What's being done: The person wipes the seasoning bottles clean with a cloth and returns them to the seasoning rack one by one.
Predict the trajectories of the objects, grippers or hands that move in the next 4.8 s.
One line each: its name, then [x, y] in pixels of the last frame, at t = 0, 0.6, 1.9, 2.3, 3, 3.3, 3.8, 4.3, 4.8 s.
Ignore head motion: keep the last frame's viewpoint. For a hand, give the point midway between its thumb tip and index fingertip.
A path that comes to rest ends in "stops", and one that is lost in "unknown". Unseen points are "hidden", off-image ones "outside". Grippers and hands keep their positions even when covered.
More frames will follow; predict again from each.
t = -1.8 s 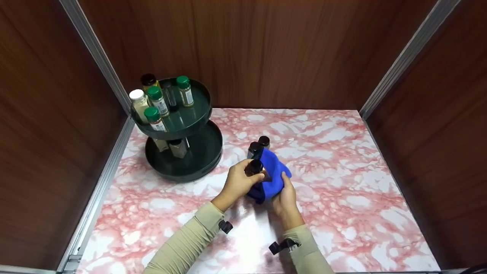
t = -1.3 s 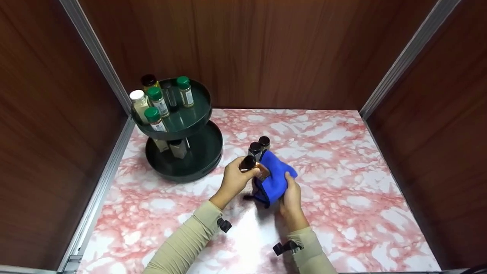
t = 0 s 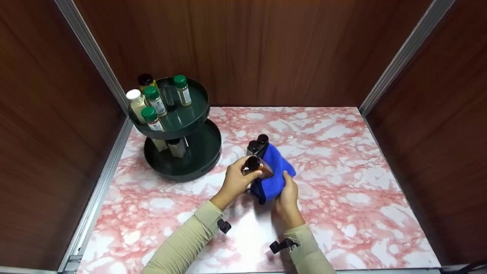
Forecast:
black-capped brown spice bottle: [259, 167] [261, 167] [242, 159] [230, 159] [205, 155] [195, 154] [183, 153] [174, 152] [171, 155]
left hand: [263, 163] [264, 163] [249, 154] [236, 152] [211, 148] [201, 147] [188, 148] [179, 145] [177, 146]
right hand: [285, 167] [292, 166] [295, 165] stops

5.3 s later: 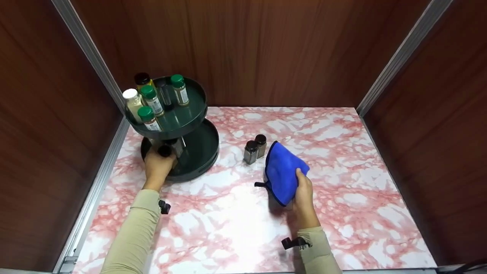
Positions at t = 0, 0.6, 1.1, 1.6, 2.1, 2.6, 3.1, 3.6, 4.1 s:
blue cloth with black trim: [284, 173] [285, 173] [287, 173] [287, 172] [287, 172] [287, 174] [287, 174] [296, 167] [278, 167]
black-capped gray spice bottle: [250, 152] [250, 152] [250, 152] [250, 152] [250, 152] [251, 151] [249, 152] [248, 170] [251, 179]
left hand: [172, 147] [172, 147] [188, 144] [224, 140] [245, 145] [255, 148] [255, 149] [254, 167] [255, 176]
right hand: [298, 165] [300, 166] [301, 166] [302, 166] [301, 166] [301, 167] [302, 167] [308, 163] [288, 161]

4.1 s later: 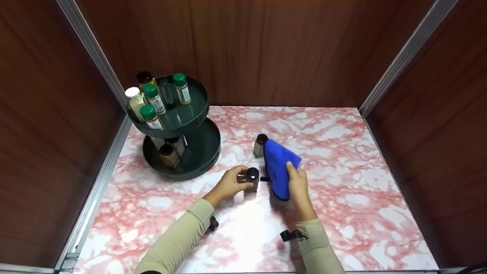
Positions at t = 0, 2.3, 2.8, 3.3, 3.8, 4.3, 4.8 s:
blue cloth with black trim: [279, 167] [250, 172] [254, 168] [254, 177] [267, 177] [270, 172] [271, 169]
right hand: [290, 161] [257, 179] [254, 171] [263, 175] [276, 171] [282, 165] [283, 161]

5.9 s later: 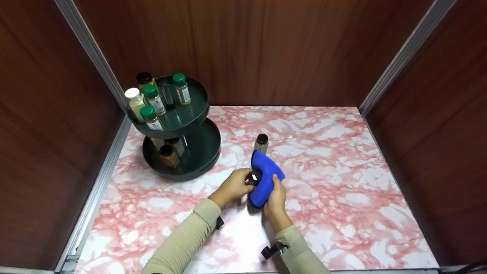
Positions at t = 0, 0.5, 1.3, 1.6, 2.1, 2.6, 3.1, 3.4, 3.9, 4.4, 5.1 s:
blue cloth with black trim: [267, 177] [274, 173] [279, 171] [278, 169] [271, 165] [265, 174] [267, 172] [267, 171] [266, 175] [267, 168] [270, 168]
right hand: [277, 170] [288, 165] [293, 163] [293, 162] [286, 158] [276, 166] [277, 166] [279, 164] [277, 168] [280, 163] [286, 162]

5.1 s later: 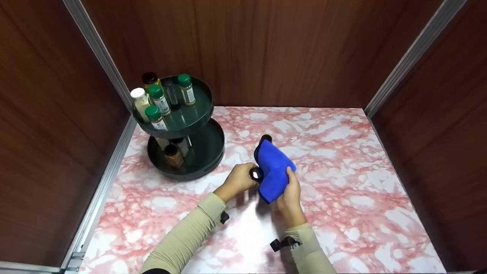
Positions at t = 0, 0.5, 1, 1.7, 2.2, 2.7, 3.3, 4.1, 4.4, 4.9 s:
right hand: [290, 163] [297, 164] [296, 164] [296, 163] [295, 160] [285, 162] [286, 160] [285, 163] [278, 169] [281, 165]

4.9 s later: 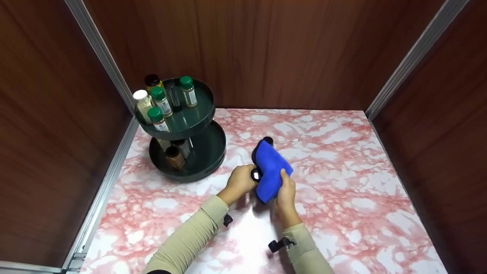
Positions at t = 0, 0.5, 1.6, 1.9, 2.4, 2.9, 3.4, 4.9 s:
blue cloth with black trim: [272, 170] [276, 173] [282, 172] [282, 173] [283, 173] [277, 173] [274, 172] [271, 178]
right hand: [282, 167] [289, 167] [297, 167] [297, 168] [297, 167] [293, 166] [288, 166] [283, 171]

